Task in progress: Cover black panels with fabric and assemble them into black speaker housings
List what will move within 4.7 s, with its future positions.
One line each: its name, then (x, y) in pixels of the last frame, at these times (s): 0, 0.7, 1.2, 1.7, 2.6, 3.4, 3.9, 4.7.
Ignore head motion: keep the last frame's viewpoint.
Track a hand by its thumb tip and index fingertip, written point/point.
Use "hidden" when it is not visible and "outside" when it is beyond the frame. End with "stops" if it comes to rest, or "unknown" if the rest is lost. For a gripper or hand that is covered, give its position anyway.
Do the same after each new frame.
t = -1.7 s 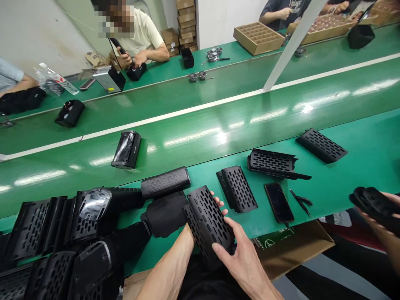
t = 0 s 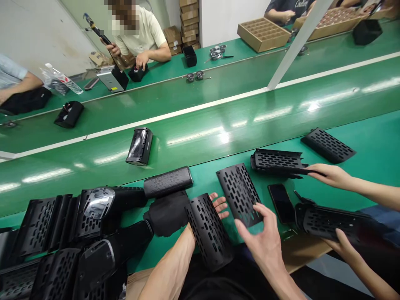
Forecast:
stack of black perforated panels: hidden (213, 228) (210, 230) (214, 228) (213, 224) (218, 225) (214, 224) (222, 223)
black perforated curved panel: (239, 195) (244, 187) (244, 187) hidden hidden hidden hidden hidden
black perforated curved panel: hidden (214, 226) (224, 218) (249, 187) hidden hidden hidden hidden
black perforated curved panel: hidden hidden hidden (214, 228) (225, 217) (244, 187) hidden hidden
black perforated curved panel: hidden hidden hidden hidden hidden (218, 225) (251, 190) (246, 187)
right hand: (240, 220)/(253, 208) (227, 242)/(234, 222) (235, 238)/(242, 218) (246, 204)/(260, 195) (231, 235)/(241, 214) (226, 247)/(233, 219) (246, 206)/(263, 190) (229, 250)/(238, 220)

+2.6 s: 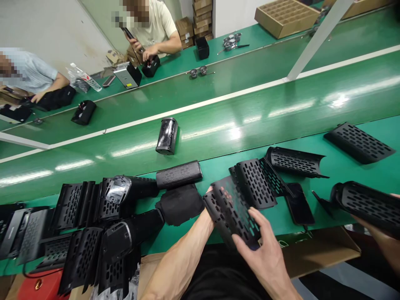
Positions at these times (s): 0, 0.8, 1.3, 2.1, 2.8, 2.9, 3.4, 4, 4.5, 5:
stack of black perforated panels: (222, 217) (228, 218) (223, 217) (231, 217) (259, 185) (259, 185) (257, 186) (247, 198) (246, 199) (244, 191)
black perforated curved panel: (236, 211) (257, 183) hidden hidden hidden hidden hidden hidden hidden hidden
black perforated curved panel: hidden (228, 218) (263, 185) (259, 183) hidden hidden hidden hidden hidden hidden
black perforated curved panel: hidden hidden hidden hidden (279, 179) (279, 179) (278, 178) (263, 170) (262, 160) (262, 160)
left hand: (218, 187)/(221, 192) (219, 185)/(225, 187) (214, 182)/(223, 180) (222, 180)/(228, 181) (250, 161)/(247, 156) (251, 164)/(250, 157) (256, 165)/(254, 163) (232, 176)/(226, 181) (232, 173)/(230, 179) (232, 169)/(226, 174)
right hand: (241, 229)/(252, 209) (235, 239)/(243, 213) (258, 201)/(277, 187) (238, 243)/(249, 215) (275, 206)/(284, 199) (284, 205)/(293, 201) (278, 191)/(284, 183) (274, 182)/(271, 175) (281, 203)/(281, 186) (263, 201)/(266, 184)

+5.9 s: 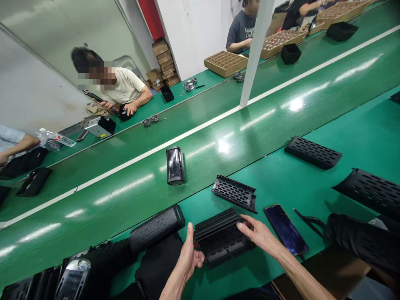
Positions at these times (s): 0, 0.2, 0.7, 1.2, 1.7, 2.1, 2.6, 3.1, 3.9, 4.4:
stack of black perforated panels: (222, 237) (219, 232) (215, 223) (214, 225) (213, 204) stops
black perforated curved panel: (234, 193) (234, 193) (234, 193) (236, 193) (244, 243) (221, 243) (219, 234) (219, 233) (213, 229) (213, 229)
glossy black speaker housing: (176, 165) (176, 165) (176, 165) (176, 165) (176, 165) (176, 165) (176, 165) (176, 165) (178, 146) (114, 162)
right hand: (238, 223)/(239, 216) (237, 223)/(239, 216) (246, 205)/(245, 203) (238, 188)/(241, 189) (251, 228)/(249, 226) (226, 231)/(225, 222) (236, 226)/(238, 217) (238, 225)/(238, 218) (187, 162)/(196, 150) (199, 179)/(206, 150)

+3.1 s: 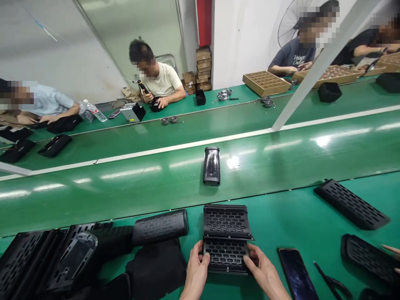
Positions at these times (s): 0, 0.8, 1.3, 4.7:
glossy black speaker housing: (212, 166) (214, 155) (215, 173) hidden
black fabric piece: (156, 268) (156, 268) (156, 268) (148, 278)
right hand: (246, 254)/(245, 246) (208, 169)/(219, 160) (229, 196)/(239, 166) unknown

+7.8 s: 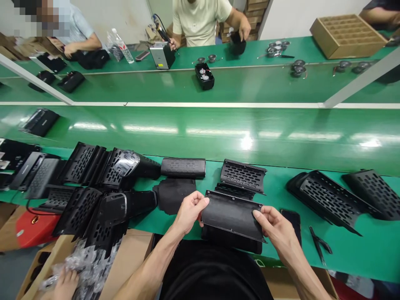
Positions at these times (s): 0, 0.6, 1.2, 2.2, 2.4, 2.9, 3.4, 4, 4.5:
left hand: (209, 198)/(203, 205) (209, 200)/(206, 204) (210, 199)/(205, 206) (208, 201)/(207, 200) stops
right hand: (255, 209)/(258, 215) (265, 215)/(265, 216) (263, 215)/(262, 215) (263, 217)/(262, 215) (262, 217)/(263, 214) (261, 218)/(263, 214) (265, 217)/(264, 215) stops

